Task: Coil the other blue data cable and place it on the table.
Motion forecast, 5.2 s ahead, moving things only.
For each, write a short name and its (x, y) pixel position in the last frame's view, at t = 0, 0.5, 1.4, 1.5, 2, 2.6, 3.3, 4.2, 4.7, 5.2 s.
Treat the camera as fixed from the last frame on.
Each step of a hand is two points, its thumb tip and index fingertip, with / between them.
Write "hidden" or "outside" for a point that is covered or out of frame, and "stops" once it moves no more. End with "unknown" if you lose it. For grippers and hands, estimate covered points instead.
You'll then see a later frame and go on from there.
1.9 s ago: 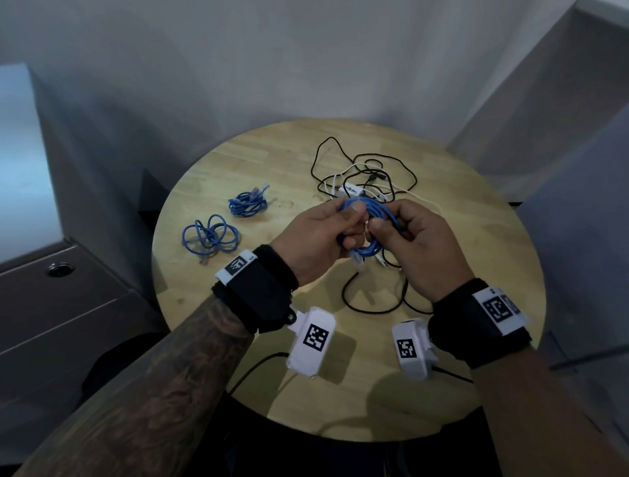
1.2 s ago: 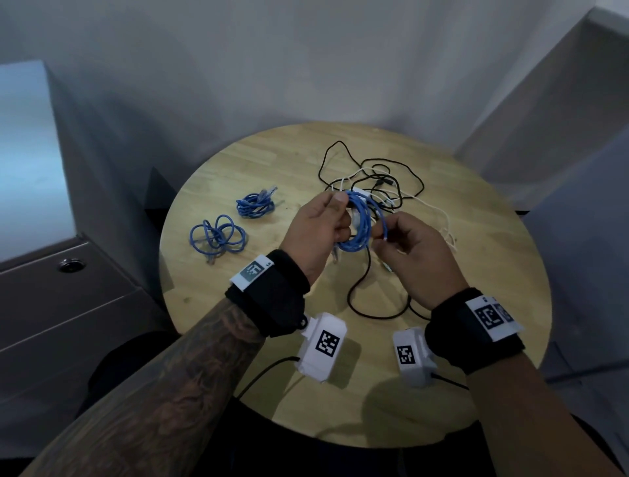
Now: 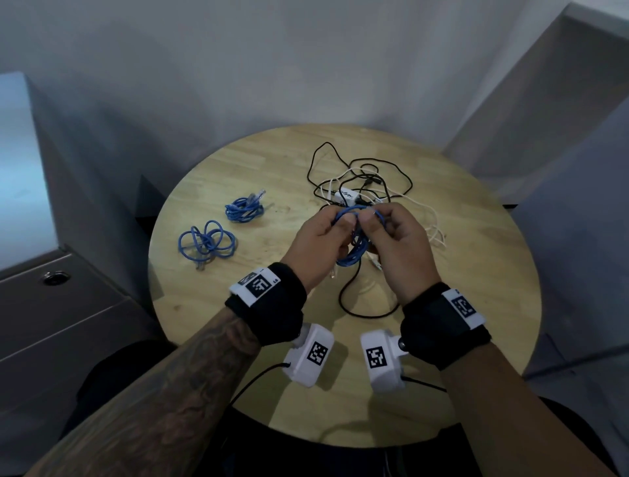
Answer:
blue data cable: (356, 236) (351, 244) (358, 283) (364, 281) (339, 232) (352, 251) (352, 238) (357, 251) (377, 264) (353, 240)
left hand: (347, 217)/(351, 226) (364, 244)/(364, 241) (373, 246)/(367, 260) (368, 247)/(372, 262) (330, 211)/(345, 216) (347, 226)/(363, 233) (348, 219)/(359, 225) (356, 220)/(358, 238) (369, 244)/(380, 250) (345, 226)/(357, 220)
right hand: (363, 209)/(360, 217) (366, 225)/(368, 218) (425, 189)/(414, 195) (437, 186)/(425, 193) (398, 226)/(400, 224) (367, 235)/(373, 225) (347, 226)/(355, 213) (383, 213)/(374, 214) (420, 190)/(411, 193) (369, 219)/(354, 231)

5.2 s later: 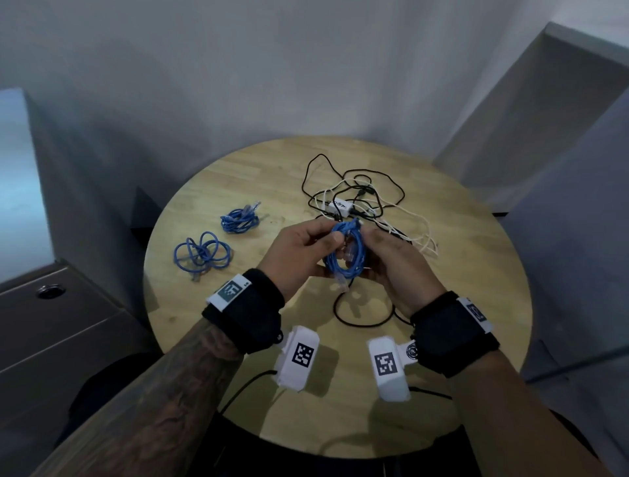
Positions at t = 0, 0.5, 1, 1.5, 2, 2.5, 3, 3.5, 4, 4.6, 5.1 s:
blue data cable: (346, 250) (346, 249) (330, 246) (327, 245) (325, 247) (282, 239) (276, 236) stops
blue data cable: (202, 255) (202, 255) (202, 255) (202, 255) (202, 255) (202, 255) (208, 261) (288, 253) (337, 254) (340, 252) (334, 247)
left hand: (338, 237)/(350, 231) (341, 237)/(353, 223) (323, 222)/(332, 231) (322, 231)/(322, 231) (310, 235)/(311, 231) (274, 239)/(271, 245) (219, 240)/(186, 258) (268, 247)/(276, 241) (331, 251)/(336, 248) (328, 251)/(335, 244) (320, 235)/(329, 241)
right hand: (361, 230)/(347, 241) (337, 258)/(334, 253) (353, 238)/(357, 237) (348, 240)/(352, 236) (343, 241)/(352, 235) (325, 291)/(332, 285) (326, 296)/(332, 292) (331, 258)/(326, 260) (347, 237)/(342, 247) (361, 241)/(351, 249) (389, 225)/(399, 240)

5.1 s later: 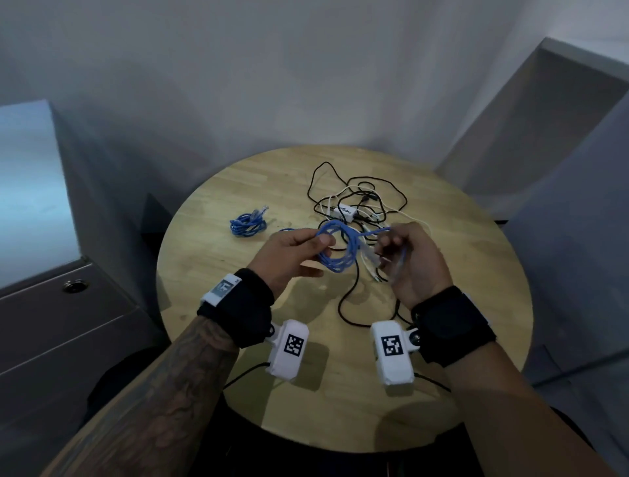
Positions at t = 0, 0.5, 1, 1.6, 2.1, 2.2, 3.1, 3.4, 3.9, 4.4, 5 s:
blue data cable: (339, 246) (327, 238) (341, 246) (358, 228) (319, 245) (319, 241) (338, 258) (337, 264) (337, 275) (336, 275) (307, 228)
left hand: (325, 237)/(334, 242) (318, 230)/(325, 238) (334, 241)/(337, 248) (311, 222)/(323, 233) (312, 229)/(321, 240) (310, 230)/(320, 237) (325, 236)/(341, 253) (323, 239)/(332, 254) (335, 244)/(332, 266) (335, 246)/(331, 266) (298, 218)/(307, 219)
right hand: (391, 228)/(401, 241) (363, 248)/(356, 246) (353, 243)/(363, 262) (367, 233)/(359, 243) (327, 261)/(328, 253) (331, 258)/(330, 250) (345, 257)/(339, 240) (337, 260)/(328, 243) (364, 236)/(367, 244) (372, 224)/(369, 217) (320, 286)/(312, 283)

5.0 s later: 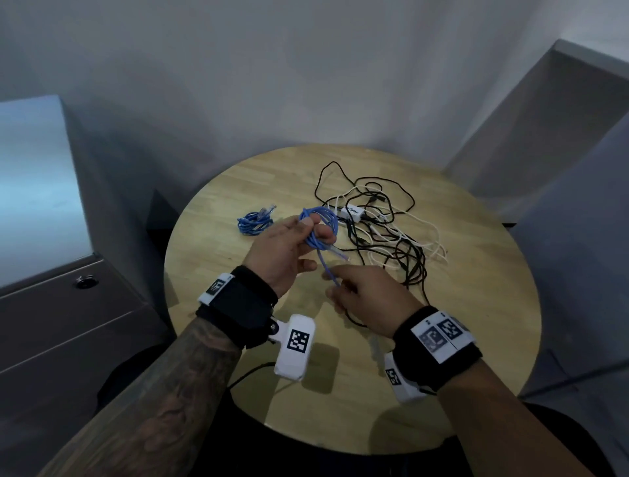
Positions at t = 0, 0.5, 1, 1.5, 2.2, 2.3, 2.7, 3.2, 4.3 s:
blue data cable: (319, 228) (348, 292) (340, 261) (356, 272) (345, 263) (348, 266) (343, 264) (360, 265) (355, 282)
left hand: (309, 219)/(317, 219) (361, 280)/(344, 296) (333, 235)/(335, 255) (348, 241)/(358, 253) (336, 238)/(343, 248) (343, 245)/(347, 250) (339, 245)/(330, 249) (354, 256)/(355, 245) (356, 254)/(364, 271)
right hand: (329, 287)/(321, 284) (358, 282)/(356, 279) (352, 248)/(345, 261) (358, 240)/(352, 263) (363, 250)/(355, 243) (365, 249)/(356, 241) (340, 279)/(343, 235) (355, 240)/(365, 246) (365, 245)/(360, 247)

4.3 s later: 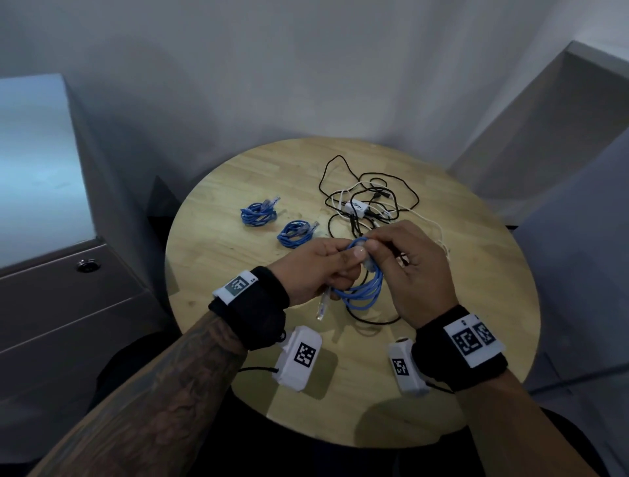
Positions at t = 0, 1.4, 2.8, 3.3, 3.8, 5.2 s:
blue data cable: (361, 277) (377, 279) (360, 254) (357, 245) (357, 243) (353, 247)
left hand: (363, 249)/(371, 266) (376, 259)/(384, 272) (356, 243)/(365, 221) (344, 226)/(350, 227) (346, 236)/(348, 232) (341, 235)/(342, 237)
right hand: (372, 241)/(367, 242) (395, 221)/(397, 223) (373, 243)/(359, 256) (361, 247)/(356, 231) (375, 238)/(367, 223) (375, 232)/(352, 237)

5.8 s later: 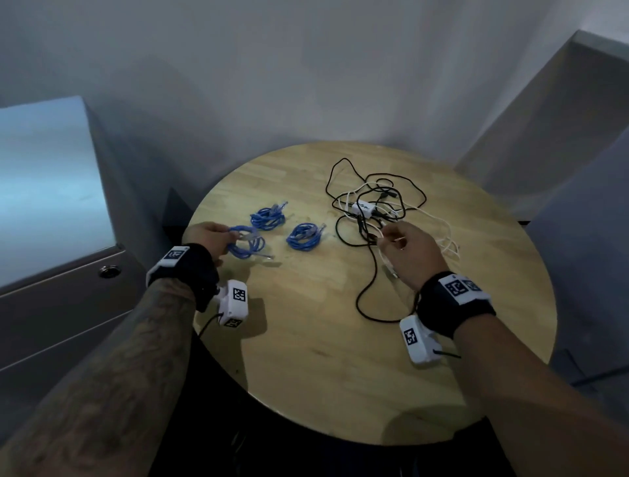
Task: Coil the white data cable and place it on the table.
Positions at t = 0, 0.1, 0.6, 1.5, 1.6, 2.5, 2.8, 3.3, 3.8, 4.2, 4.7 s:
white data cable: (389, 219) (389, 219) (389, 219) (428, 217) (430, 212) (438, 210) (411, 220) (378, 212) (388, 206) (381, 207) (383, 211)
black cable with white tag: (363, 208) (363, 208) (377, 223) (408, 266) (391, 275) stops
left hand: (242, 233)/(234, 234) (235, 242)/(223, 246) (289, 204)/(284, 205) (370, 224)/(372, 225) (386, 208)/(387, 208) (357, 212)/(367, 212) (353, 199)/(349, 222) (338, 226)/(349, 224) (344, 213)/(356, 209) (351, 231)/(361, 233) (359, 232)/(369, 234)
right hand: (380, 239)/(381, 231) (386, 226)/(391, 213) (391, 222)/(384, 234) (401, 249)/(407, 253) (403, 231)/(410, 223) (484, 173)/(468, 182) (425, 201)/(449, 177) (359, 248)/(361, 249) (371, 242)/(358, 247) (368, 251)/(367, 260) (378, 235)/(371, 234)

